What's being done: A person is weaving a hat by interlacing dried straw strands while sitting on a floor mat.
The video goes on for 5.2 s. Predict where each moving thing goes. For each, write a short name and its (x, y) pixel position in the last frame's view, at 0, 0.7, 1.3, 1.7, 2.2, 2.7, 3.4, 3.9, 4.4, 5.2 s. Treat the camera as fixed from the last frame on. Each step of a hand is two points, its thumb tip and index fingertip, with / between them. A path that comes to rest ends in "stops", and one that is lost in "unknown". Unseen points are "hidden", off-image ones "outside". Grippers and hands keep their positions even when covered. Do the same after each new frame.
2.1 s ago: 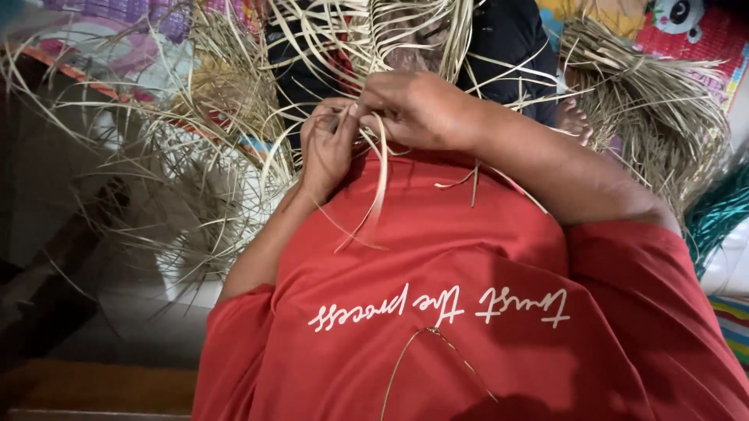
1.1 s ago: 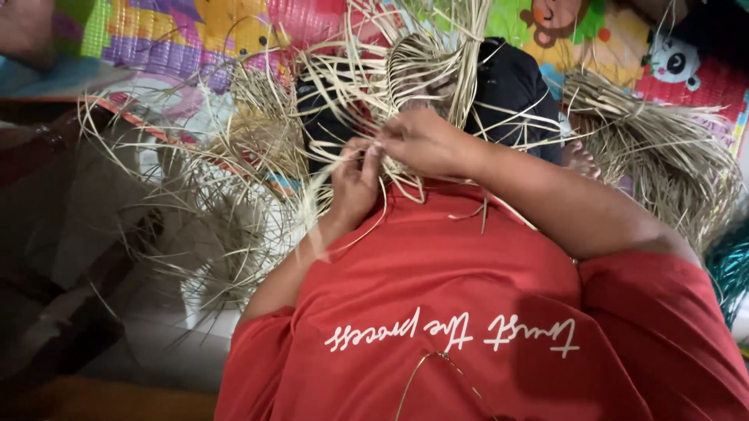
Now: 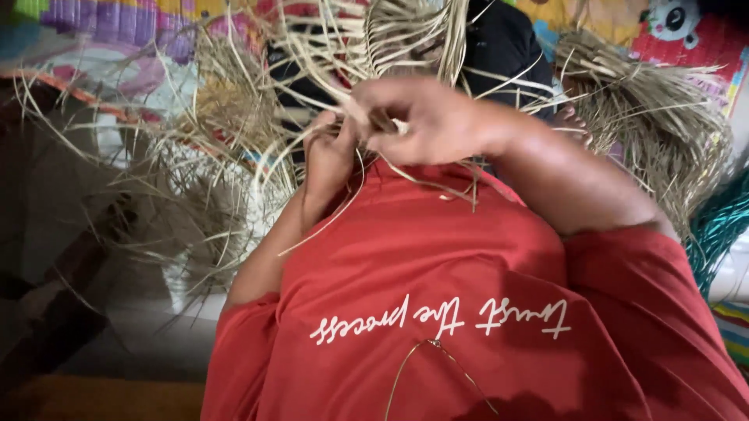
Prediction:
left hand: (359, 113)/(364, 120) (357, 117)/(359, 120) (366, 118)/(368, 118) (352, 110)/(352, 121) (356, 109)/(358, 116) (363, 120)/(365, 120) (347, 112)/(351, 99) (355, 101)/(357, 107) (358, 100)/(357, 107) (358, 102)/(354, 98)
right hand: (372, 139)/(364, 133) (358, 113)/(365, 117) (355, 124)/(356, 111) (372, 123)/(366, 118) (382, 127)/(388, 124) (333, 102)/(324, 102) (386, 116)/(378, 100) (382, 116)/(391, 108) (373, 107)/(378, 109) (368, 85)/(369, 83)

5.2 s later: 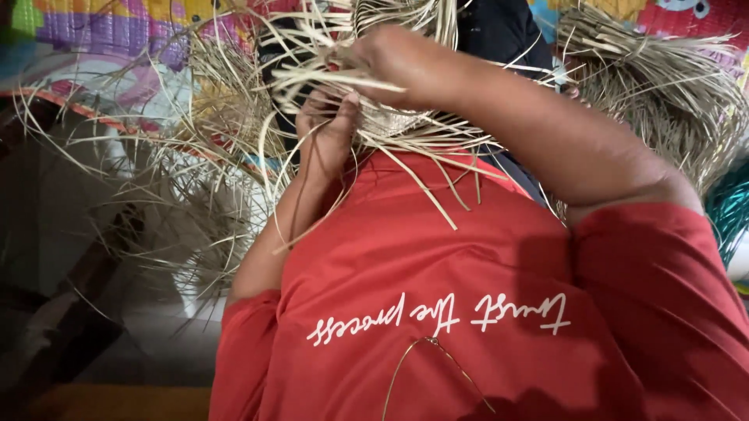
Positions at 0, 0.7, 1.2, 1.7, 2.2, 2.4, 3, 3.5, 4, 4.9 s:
left hand: (354, 101)/(349, 97) (349, 94)/(351, 98) (352, 104)/(346, 86) (352, 98)/(355, 91) (356, 102)/(351, 77) (355, 100)/(348, 78) (351, 92)/(362, 92) (344, 98)/(350, 88) (351, 98)/(349, 89) (351, 91)/(351, 76)
right hand: (361, 84)/(362, 81) (368, 111)/(367, 99) (384, 104)/(389, 96) (327, 84)/(321, 67) (364, 84)/(348, 67) (365, 75)/(349, 65) (370, 105)/(373, 95) (384, 105)/(380, 84) (380, 100)/(378, 86) (342, 77)/(347, 77)

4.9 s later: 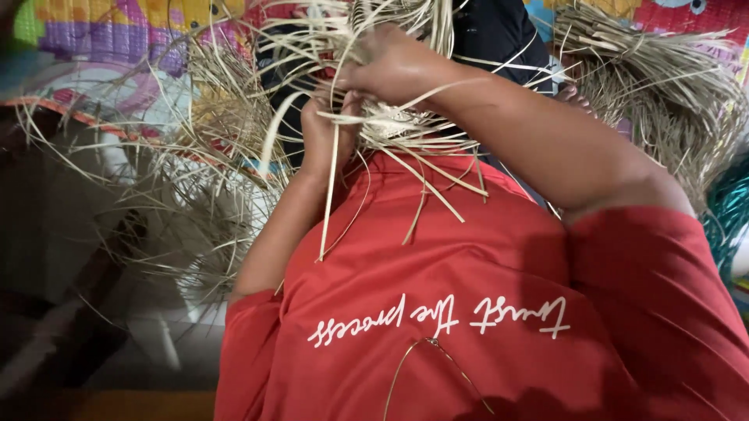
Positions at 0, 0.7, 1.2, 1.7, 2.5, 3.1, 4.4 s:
left hand: (353, 94)/(353, 79) (343, 97)/(347, 89) (351, 92)/(355, 93) (356, 89)/(359, 90) (349, 85)/(342, 93) (346, 89)/(351, 83) (350, 71)/(348, 75)
right hand: (343, 80)/(349, 80) (357, 67)/(350, 65) (384, 95)/(394, 92) (382, 99)/(393, 106) (358, 69)/(358, 64) (363, 72)/(378, 70) (347, 55)/(342, 36)

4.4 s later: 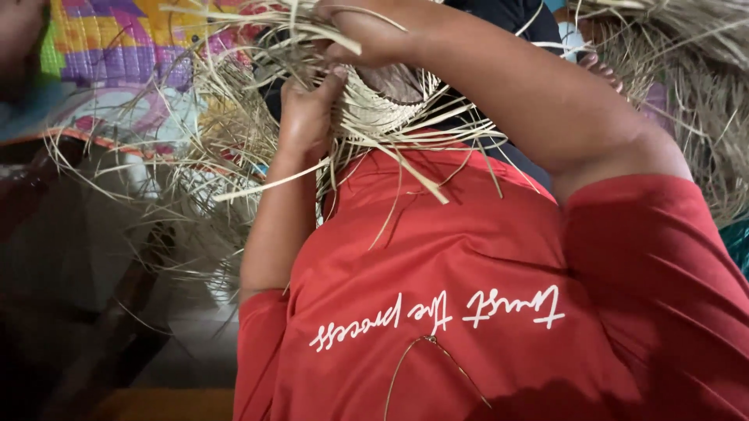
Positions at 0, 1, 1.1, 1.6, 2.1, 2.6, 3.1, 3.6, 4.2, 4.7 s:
left hand: (340, 73)/(339, 78) (341, 71)/(346, 87) (341, 75)/(339, 85) (341, 80)/(342, 78) (341, 84)/(337, 82) (345, 79)/(344, 62) (348, 64)/(341, 64) (359, 66)/(351, 65) (340, 72)/(337, 64) (340, 77)/(337, 72)
right hand: (334, 58)/(328, 39) (425, 53)/(411, 48) (427, 39)/(415, 38) (367, 62)/(367, 55) (336, 67)/(334, 52) (355, 61)/(349, 55) (326, 189)/(322, 173) (310, 168)/(312, 158) (370, 72)/(350, 44) (340, 69)/(336, 57)

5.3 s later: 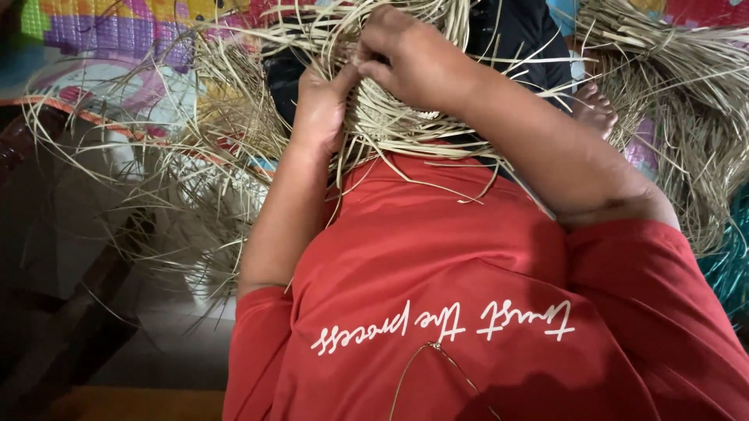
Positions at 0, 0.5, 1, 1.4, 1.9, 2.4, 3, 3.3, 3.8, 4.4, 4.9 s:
partly woven straw hat: (400, 70) (396, 72) (401, 77) (399, 79) stops
left hand: (359, 63)/(358, 56) (358, 57)/(345, 54) (354, 82)/(346, 85) (333, 97)/(335, 106) (347, 78)/(351, 75) (354, 90)/(346, 96) (353, 85)/(334, 97) (349, 87)/(332, 98) stops
right hand: (369, 68)/(366, 58) (356, 84)/(349, 76) (329, 217)/(332, 212) (323, 217)/(323, 219) (329, 219)/(332, 216) (333, 216)/(334, 218) (406, 91)/(414, 71) (368, 70)/(371, 55) (398, 104)/(384, 92) (382, 76)/(378, 65) (380, 85)/(379, 78)

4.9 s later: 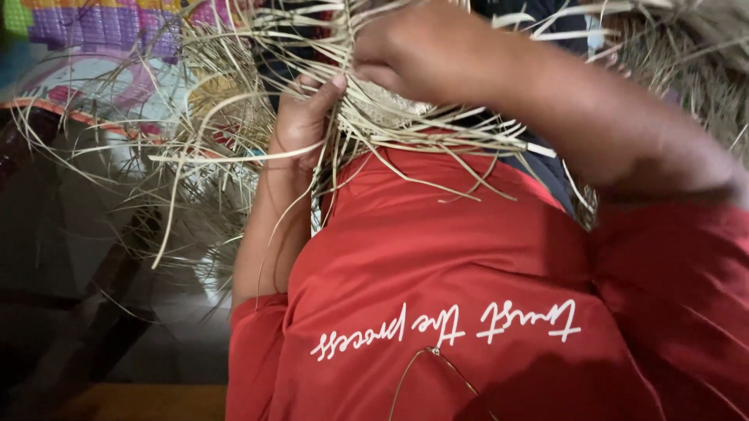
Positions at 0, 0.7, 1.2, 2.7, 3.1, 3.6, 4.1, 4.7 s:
left hand: (338, 80)/(324, 87) (341, 76)/(341, 77) (348, 74)/(350, 90) (338, 71)/(345, 68) (332, 72)/(335, 71) (338, 69)/(337, 62) (340, 58)/(342, 69) (339, 61)/(342, 63)
right hand: (367, 74)/(366, 67) (391, 66)/(394, 55) (356, 76)/(348, 74) (353, 57)/(347, 52) (371, 66)/(355, 64) (329, 40)/(333, 61) (372, 62)/(347, 58) (341, 35)/(351, 50)

